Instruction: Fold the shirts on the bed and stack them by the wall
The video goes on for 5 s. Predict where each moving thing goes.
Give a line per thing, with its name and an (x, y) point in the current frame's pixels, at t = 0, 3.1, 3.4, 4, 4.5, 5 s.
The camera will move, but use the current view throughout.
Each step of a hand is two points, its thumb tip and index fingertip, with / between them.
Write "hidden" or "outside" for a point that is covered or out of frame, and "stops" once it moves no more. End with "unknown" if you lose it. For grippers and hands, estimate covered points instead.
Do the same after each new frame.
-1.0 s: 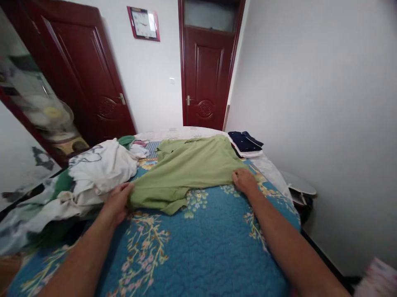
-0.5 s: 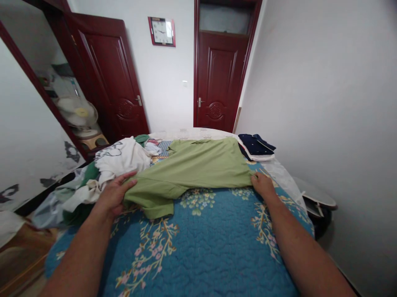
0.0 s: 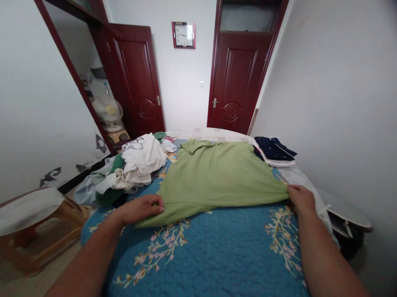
left hand: (166, 211)/(161, 213) (163, 185)/(160, 183) (191, 186)/(193, 178) (188, 181)/(189, 175) (173, 168)/(169, 171) (168, 167)/(165, 166)

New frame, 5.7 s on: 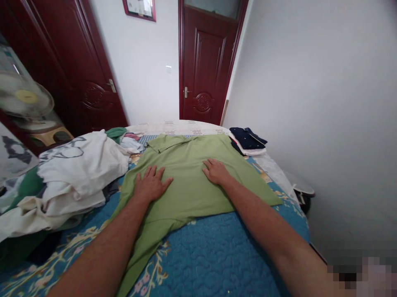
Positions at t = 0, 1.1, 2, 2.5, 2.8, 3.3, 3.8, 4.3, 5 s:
light green polo shirt: (189, 180) (191, 177) (196, 181) (197, 180) (195, 183) (197, 186) (200, 186) (202, 178) (203, 183)
left hand: (171, 178)/(164, 169) (171, 176)/(163, 168) (159, 212)/(158, 195) (145, 216)/(146, 205) (110, 274)/(86, 277) (70, 282)/(70, 275) (104, 209)/(110, 190) (139, 215)/(136, 210) (132, 242)/(137, 229)
right hand: (204, 169)/(205, 162) (227, 158)/(231, 154) unknown

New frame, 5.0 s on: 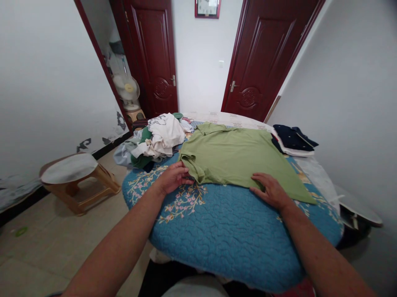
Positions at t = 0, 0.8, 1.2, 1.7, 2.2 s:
left hand: (190, 172)/(192, 169) (193, 163)/(192, 153) (179, 172)/(181, 164) (179, 175)/(183, 173) (177, 177)/(180, 176)
right hand: (252, 187)/(252, 178) (258, 184)/(252, 180) (290, 192)/(284, 184) (313, 205)/(307, 195) unknown

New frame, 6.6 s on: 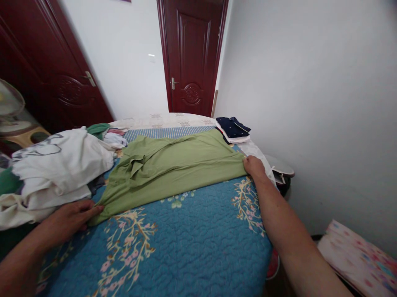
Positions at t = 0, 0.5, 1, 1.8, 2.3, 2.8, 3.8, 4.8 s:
light green polo shirt: (179, 164) (184, 166) (187, 163) (178, 166) stops
right hand: (244, 159)/(246, 162) (247, 161)/(249, 162) (205, 172)/(201, 169) (158, 198)/(161, 181) (215, 170)/(219, 160) (234, 157)/(238, 151) (232, 157)/(237, 153) (238, 164)/(244, 160)

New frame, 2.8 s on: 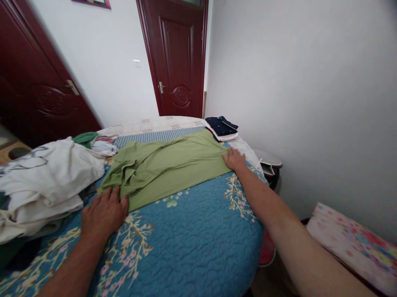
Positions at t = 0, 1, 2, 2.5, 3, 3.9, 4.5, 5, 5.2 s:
light green polo shirt: (172, 167) (174, 167) (172, 167) (175, 166) (178, 166) (180, 167) (177, 167) (177, 165) (180, 163)
left hand: (126, 195)/(119, 186) (127, 195)/(120, 186) (125, 197)/(120, 188) (125, 197)/(120, 188) (125, 198)/(120, 189) (117, 181)/(114, 173) (111, 179)/(115, 179) (107, 178)/(112, 178) (104, 179)/(109, 178)
right hand: (224, 154)/(228, 147) (223, 154)/(227, 150) (229, 160)/(235, 156) (229, 160)/(235, 156) (228, 161)/(235, 156) (232, 162)/(236, 159) (170, 186)/(162, 177) (144, 181)/(143, 182) (159, 165)/(159, 165)

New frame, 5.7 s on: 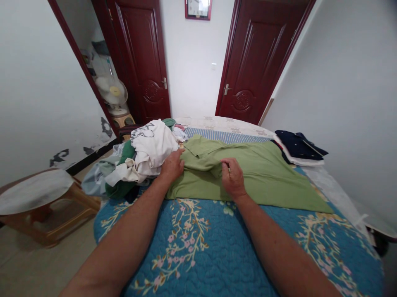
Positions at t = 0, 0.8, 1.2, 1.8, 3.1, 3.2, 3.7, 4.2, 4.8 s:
left hand: (182, 161)/(185, 151) (192, 167)/(192, 157) (186, 160)/(188, 163) (181, 158)/(180, 158) (181, 174)/(180, 167) (181, 173)/(180, 165) (179, 172)/(179, 169) (178, 169)/(178, 168) (188, 167)/(186, 166)
right hand: (225, 164)/(220, 163) (222, 172)/(216, 167) (227, 173)/(221, 169) (227, 164)/(227, 162) (227, 175)/(225, 174) (223, 178)/(220, 173) (220, 175)/(217, 169) (220, 170)/(220, 163) (221, 171)/(217, 166)

